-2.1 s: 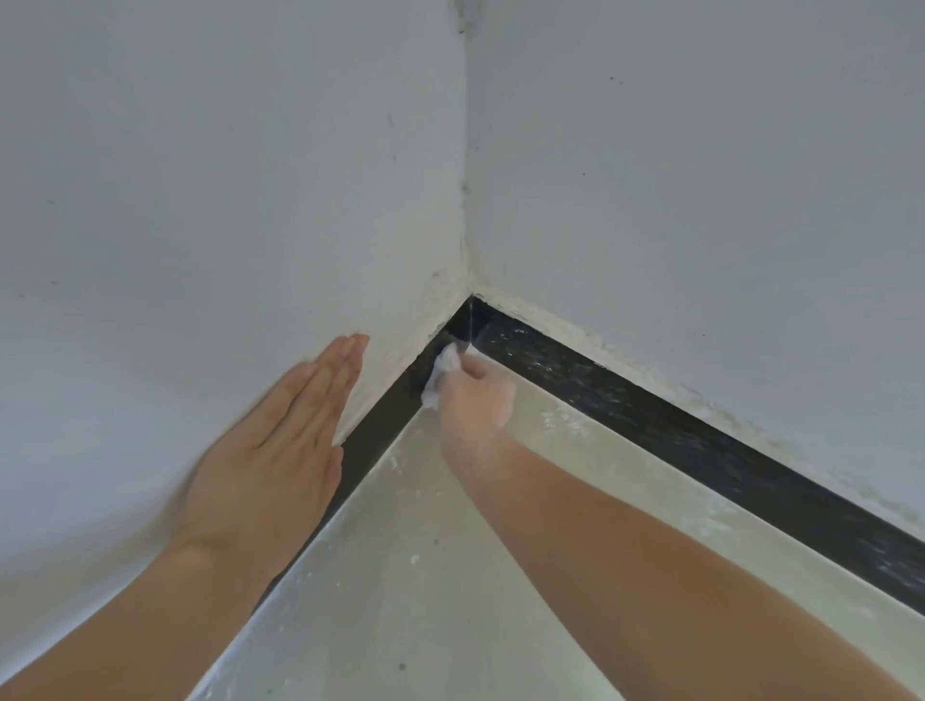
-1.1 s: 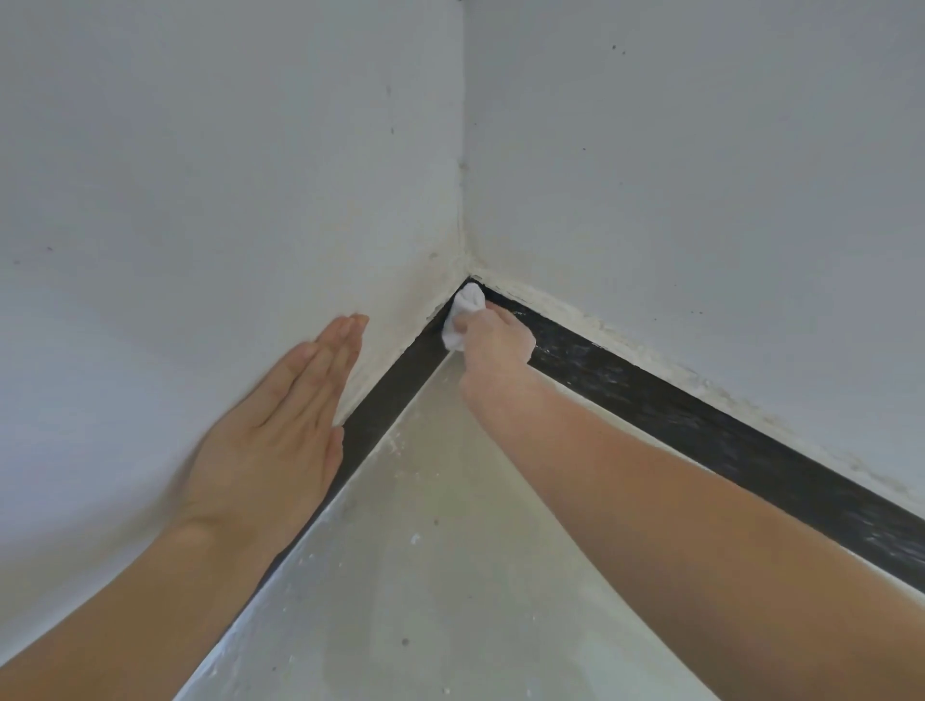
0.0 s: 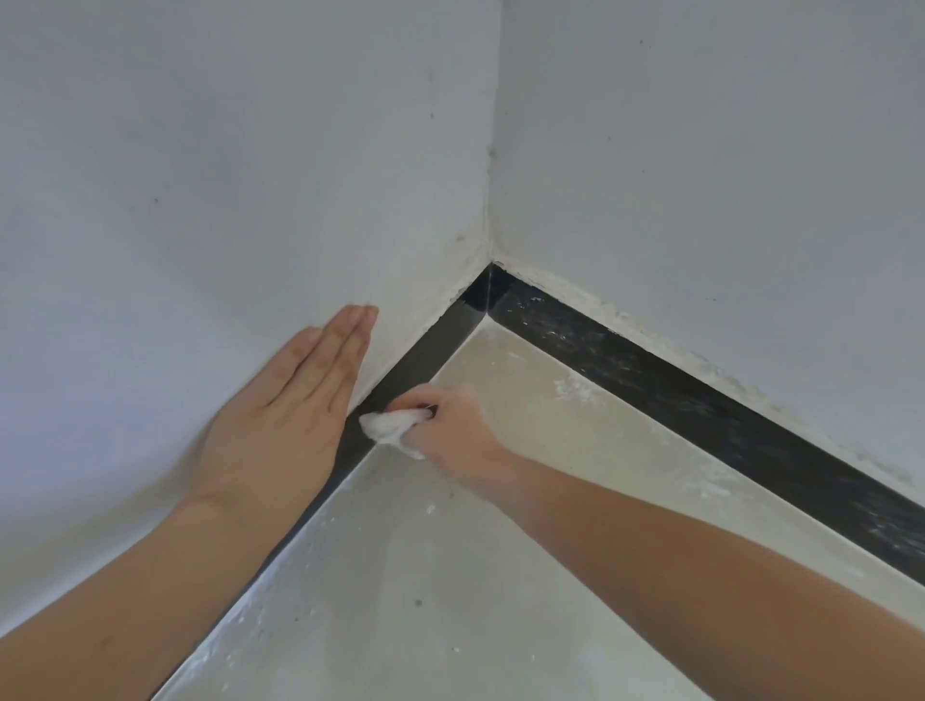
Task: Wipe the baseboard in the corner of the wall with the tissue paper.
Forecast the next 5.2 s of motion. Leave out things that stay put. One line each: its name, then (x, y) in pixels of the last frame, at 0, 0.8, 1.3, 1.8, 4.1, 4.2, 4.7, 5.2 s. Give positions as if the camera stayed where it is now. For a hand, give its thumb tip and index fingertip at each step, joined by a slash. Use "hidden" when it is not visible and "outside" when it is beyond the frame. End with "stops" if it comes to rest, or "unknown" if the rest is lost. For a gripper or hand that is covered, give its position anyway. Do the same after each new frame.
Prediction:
white tissue paper: (393, 428) (412, 416) (492, 378) (566, 343) hidden hidden hidden hidden
left hand: (323, 416)/(373, 340) (347, 414)/(357, 330) unknown
right hand: (377, 427)/(379, 420) (412, 420)/(409, 409) unknown

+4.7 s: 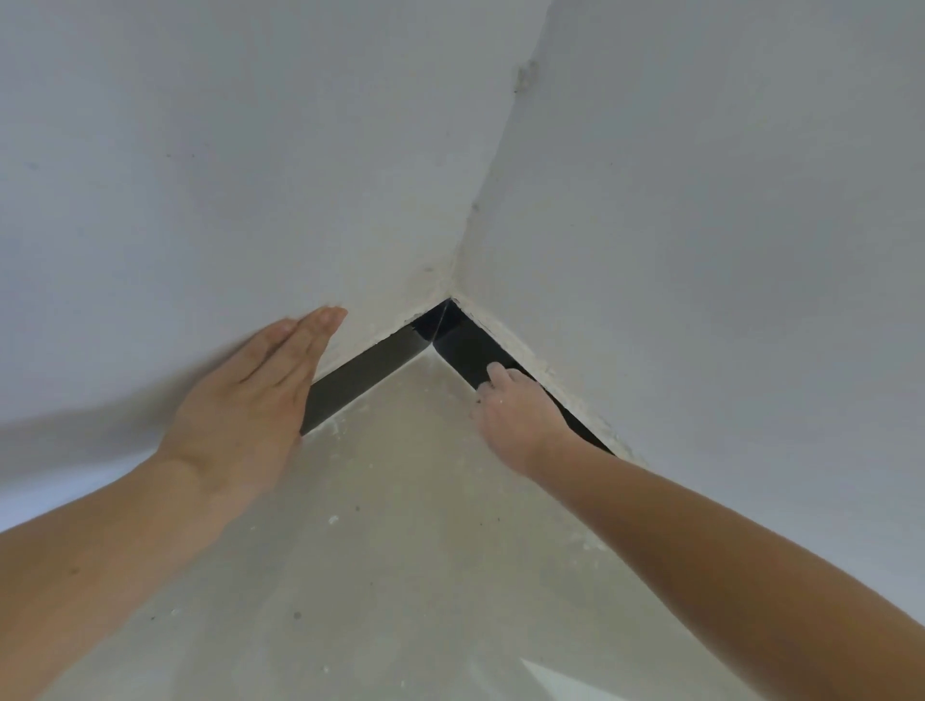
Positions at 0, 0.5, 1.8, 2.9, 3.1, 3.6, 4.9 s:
white tissue paper: hidden hidden (538, 445) (505, 413) (538, 442) hidden (707, 596)
left hand: (309, 398)/(319, 315) (310, 403)/(321, 314) (545, 304)/(564, 204) (540, 338)/(564, 229) (568, 339)/(562, 228) (680, 367)/(570, 259) (688, 413)/(623, 305)
right hand: (505, 413)/(494, 426) (516, 484)/(493, 472) (537, 514)/(532, 518) (538, 461)/(523, 466) (562, 475)/(551, 488) (678, 656)/(636, 603) (739, 662)/(713, 647)

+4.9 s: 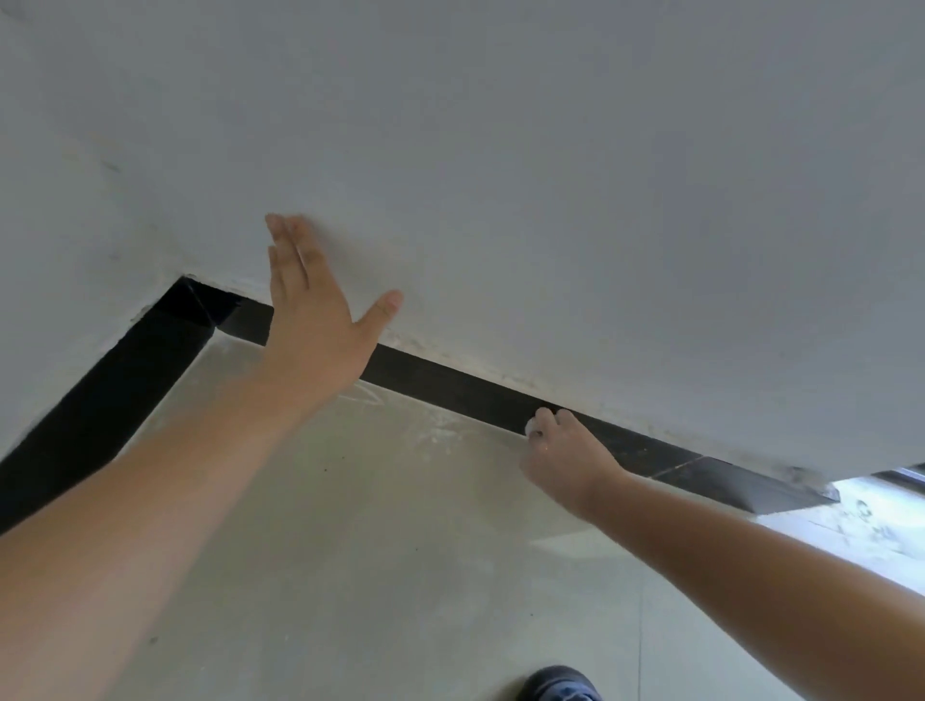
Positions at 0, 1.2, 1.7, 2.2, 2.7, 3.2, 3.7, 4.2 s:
white tissue paper: (532, 429) (588, 445) (739, 537) (698, 501) (776, 514) (695, 495) (711, 479) (702, 485)
left hand: (398, 288)/(296, 212) (537, 346)/(550, 259) (575, 370)/(612, 301) (569, 366)/(607, 299) (582, 371)/(607, 298) (588, 375)/(608, 298) (588, 384)/(615, 302) (586, 389)/(616, 305)
right hand: (564, 467)/(549, 466) (642, 477)/(629, 481) (732, 547)/(740, 545) (704, 496)/(709, 493) (765, 520)/(780, 511) (678, 516)/(686, 498) (698, 484)/(712, 482) (695, 492)/(703, 493)

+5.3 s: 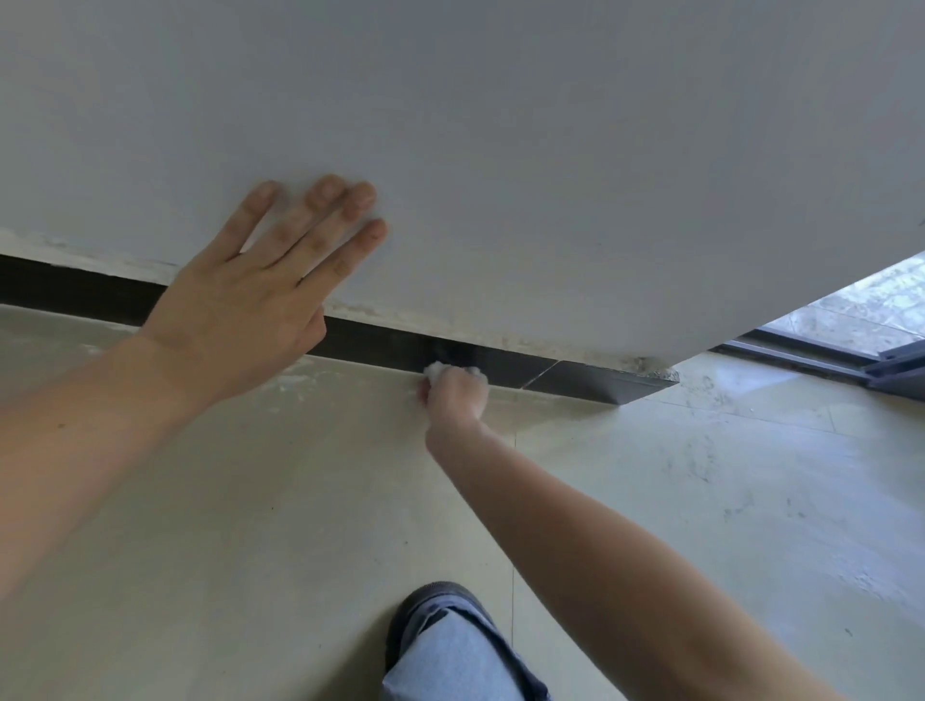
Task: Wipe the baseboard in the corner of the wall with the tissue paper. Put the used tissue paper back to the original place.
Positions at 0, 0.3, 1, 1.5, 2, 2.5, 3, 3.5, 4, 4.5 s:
white tissue paper: (441, 373) (396, 406) (367, 374) (206, 352) (254, 344) (177, 396) hidden hidden hidden hidden
left hand: (320, 285)/(371, 210) (220, 264)/(258, 174) (152, 258)/(230, 183) (164, 265)/(234, 192) outside outside unknown
right hand: (444, 377)/(434, 375) (405, 404)/(382, 403) (379, 378)/(346, 377) (215, 347)/(190, 360) (242, 330)/(279, 348) (162, 391)/(192, 384) unknown

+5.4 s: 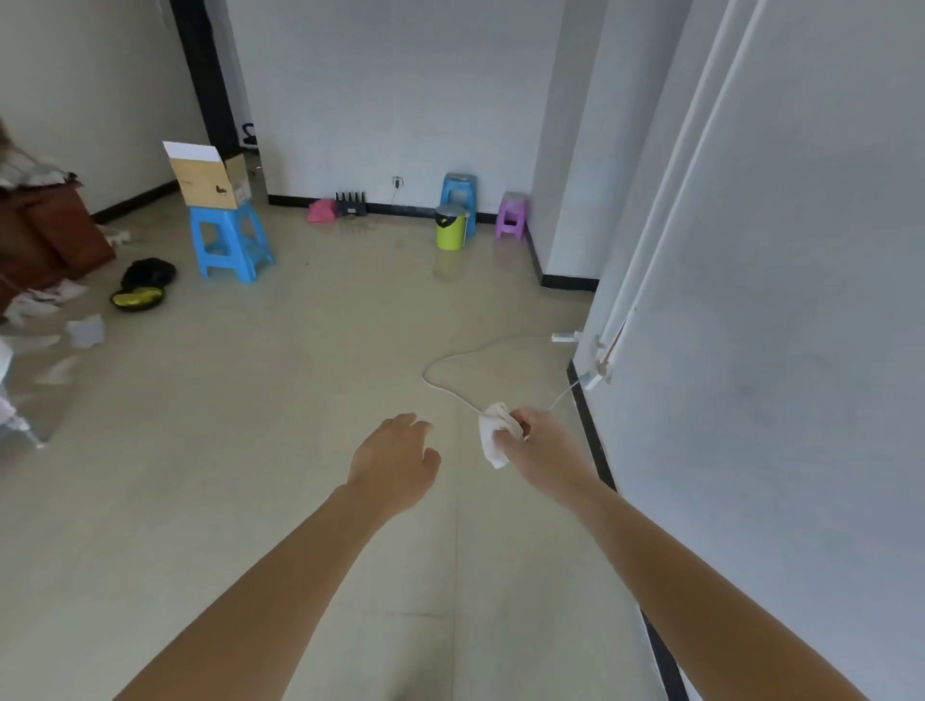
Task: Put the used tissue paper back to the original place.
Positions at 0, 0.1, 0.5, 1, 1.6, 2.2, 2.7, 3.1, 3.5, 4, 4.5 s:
white tissue paper: (497, 432) (475, 375) (460, 252) (446, 194) (442, 164) (468, 148) (486, 145) (508, 148) (514, 151) (517, 169) (514, 188)
left hand: (430, 440)/(433, 414) (415, 379)/(418, 360) (432, 252)/(434, 254) (432, 195)/(436, 201) (442, 159)/(444, 166) (463, 146)/(467, 146) (484, 144)/(483, 146) (504, 148)/(503, 148) (511, 148)/(511, 149) (515, 165)/(517, 167) (509, 186)/(512, 187)
right hand: (506, 438)/(511, 445) (482, 378)/(486, 387) (463, 255)/(462, 258) (448, 194)/(446, 195) (442, 162)/(442, 162) (476, 148)/(475, 146) (491, 144)/(491, 146) (512, 146)/(512, 147) (518, 151)/(520, 150) (518, 170)/(517, 174) (518, 189)/(517, 191)

